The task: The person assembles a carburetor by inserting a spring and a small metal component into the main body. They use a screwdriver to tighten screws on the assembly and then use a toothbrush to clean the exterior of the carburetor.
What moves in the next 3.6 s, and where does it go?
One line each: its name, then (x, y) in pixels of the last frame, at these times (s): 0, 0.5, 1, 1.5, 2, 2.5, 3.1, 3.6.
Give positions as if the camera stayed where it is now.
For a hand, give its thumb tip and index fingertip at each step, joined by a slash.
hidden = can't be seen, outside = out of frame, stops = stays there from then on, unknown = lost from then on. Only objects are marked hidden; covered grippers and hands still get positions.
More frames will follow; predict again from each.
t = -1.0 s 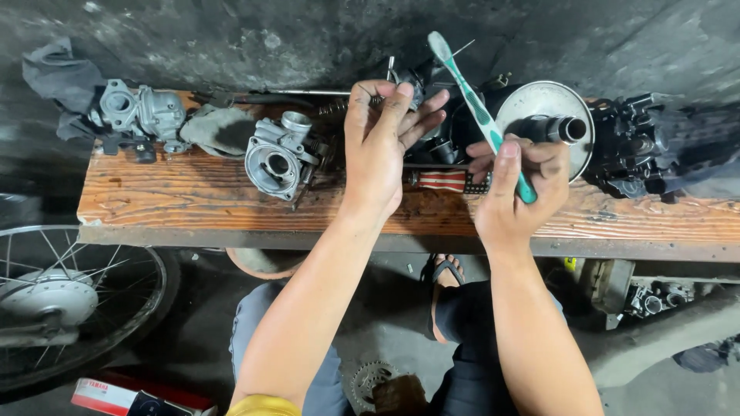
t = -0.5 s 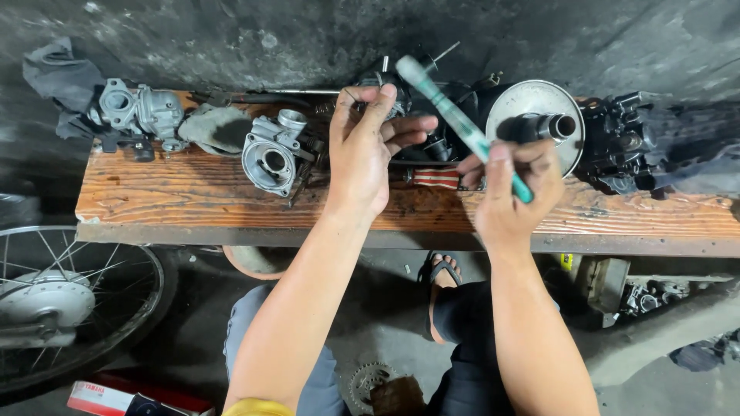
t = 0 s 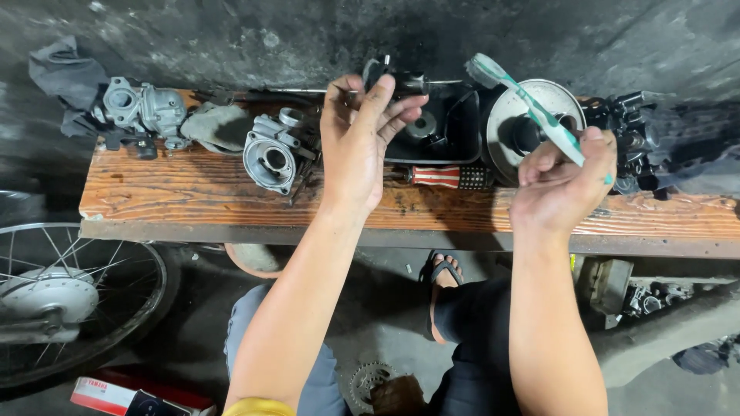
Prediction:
green and white toothbrush: (541, 117) (451, 156) (505, 134) (485, 115) (485, 112) (477, 116) (474, 125) (476, 123)
black carburetor slide with needle: (394, 80) (407, 76) (405, 72) (409, 80) (405, 82) (402, 83) stops
left hand: (380, 90)/(363, 90) (402, 95)/(381, 98) (377, 86)/(370, 100) (402, 87)/(395, 102) (403, 92)/(391, 103) (402, 106)/(390, 112) (387, 89)/(372, 104) (373, 88)/(375, 97)
right hand: (600, 136)/(587, 153) (472, 150)/(479, 161) (577, 151)/(549, 155) (550, 144)/(513, 128) (542, 143)/(511, 129) (531, 148)/(503, 132) (524, 151)/(499, 140) (522, 153)/(505, 141)

